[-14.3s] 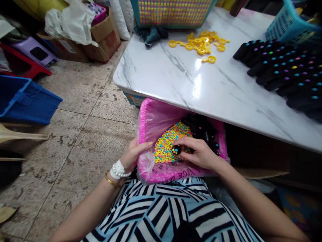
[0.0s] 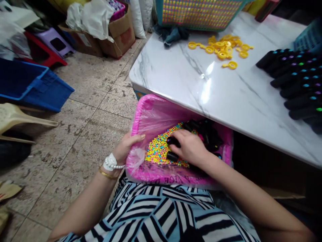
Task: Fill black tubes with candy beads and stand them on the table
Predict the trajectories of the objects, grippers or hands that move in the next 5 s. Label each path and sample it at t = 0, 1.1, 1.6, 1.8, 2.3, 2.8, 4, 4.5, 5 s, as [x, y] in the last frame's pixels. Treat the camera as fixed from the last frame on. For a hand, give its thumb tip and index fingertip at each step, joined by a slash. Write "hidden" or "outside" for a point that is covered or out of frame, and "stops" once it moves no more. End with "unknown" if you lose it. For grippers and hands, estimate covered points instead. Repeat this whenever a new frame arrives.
pink bag-lined basket of candy beads: [179, 145] [177, 144] [166, 148] [166, 145] [173, 143] [177, 142] [164, 146] [171, 144] [180, 140]
black tube: [173, 141] [184, 149] [264, 123] [291, 117] [284, 103] stops
black tube: hidden [180, 156] [180, 156] [180, 156] [180, 156] [179, 149] [268, 127] [250, 103] [185, 145]
right hand: [173, 142]/[173, 138] [184, 154]/[181, 145] [265, 128]/[273, 120] [284, 117]/[291, 119] [200, 154]/[196, 146] [181, 153]/[178, 150] [282, 134]/[280, 136] [241, 111]/[263, 97] [311, 141]/[312, 132]

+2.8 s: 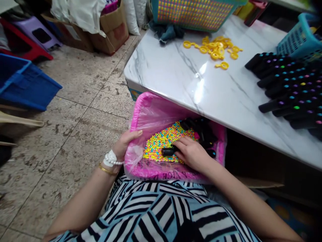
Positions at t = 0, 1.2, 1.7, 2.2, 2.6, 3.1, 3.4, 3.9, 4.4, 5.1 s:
pink bag-lined basket of candy beads: [174, 140] [160, 145] [167, 142] [177, 138] stops
black tube: [176, 147] [256, 125] [241, 102] [181, 142] stops
yellow plastic ring with stem: [223, 65] [223, 65] [223, 65] [223, 65] [223, 65] [223, 65] [223, 65] [221, 59] [204, 62] [204, 62]
left hand: [145, 134]/[151, 128] [141, 133]/[144, 134] unknown
right hand: [178, 151]/[175, 148] [268, 131]/[266, 133] [233, 110]/[252, 97] [292, 137]/[293, 129] [278, 119]/[275, 115] [237, 104]/[249, 86] [230, 121]/[225, 110] [214, 118]/[221, 100] [215, 120]/[225, 99] [219, 114]/[231, 93]

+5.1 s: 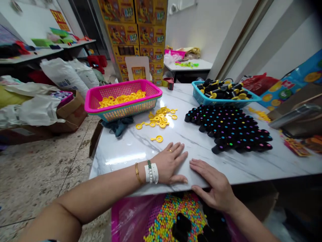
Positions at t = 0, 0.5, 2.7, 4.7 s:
pink bag-lined basket of candy beads: [169, 218] [169, 218] [182, 228] [184, 222]
black tube: [180, 233] [180, 233] [194, 209] hidden
black tube: [184, 222] [184, 222] [184, 222] [182, 214]
left hand: [188, 182]/[188, 152] [195, 193]/[192, 170] outside outside
right hand: [194, 185]/[191, 165] [199, 189]/[193, 173] [198, 213]/[190, 207] [185, 223]/[175, 218]

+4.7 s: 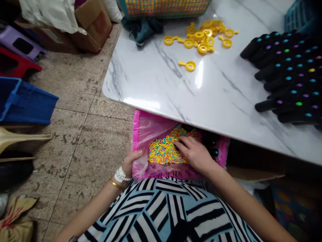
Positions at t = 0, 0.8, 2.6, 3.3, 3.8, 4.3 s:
pink bag-lined basket of candy beads: [177, 148] [186, 150] [177, 151] [176, 151] [178, 151] [180, 152]
black tube: [177, 144] [200, 147] [230, 150] [226, 147] [309, 129] [307, 120]
left hand: [143, 152]/[144, 153] [153, 140]/[151, 142] [151, 139]/[149, 140] [151, 139]/[150, 141] unknown
right hand: [176, 150]/[169, 144] [200, 150]/[197, 142] [232, 152]/[229, 143] [225, 152]/[226, 142] [290, 130]/[298, 129] [208, 151]/[204, 150]

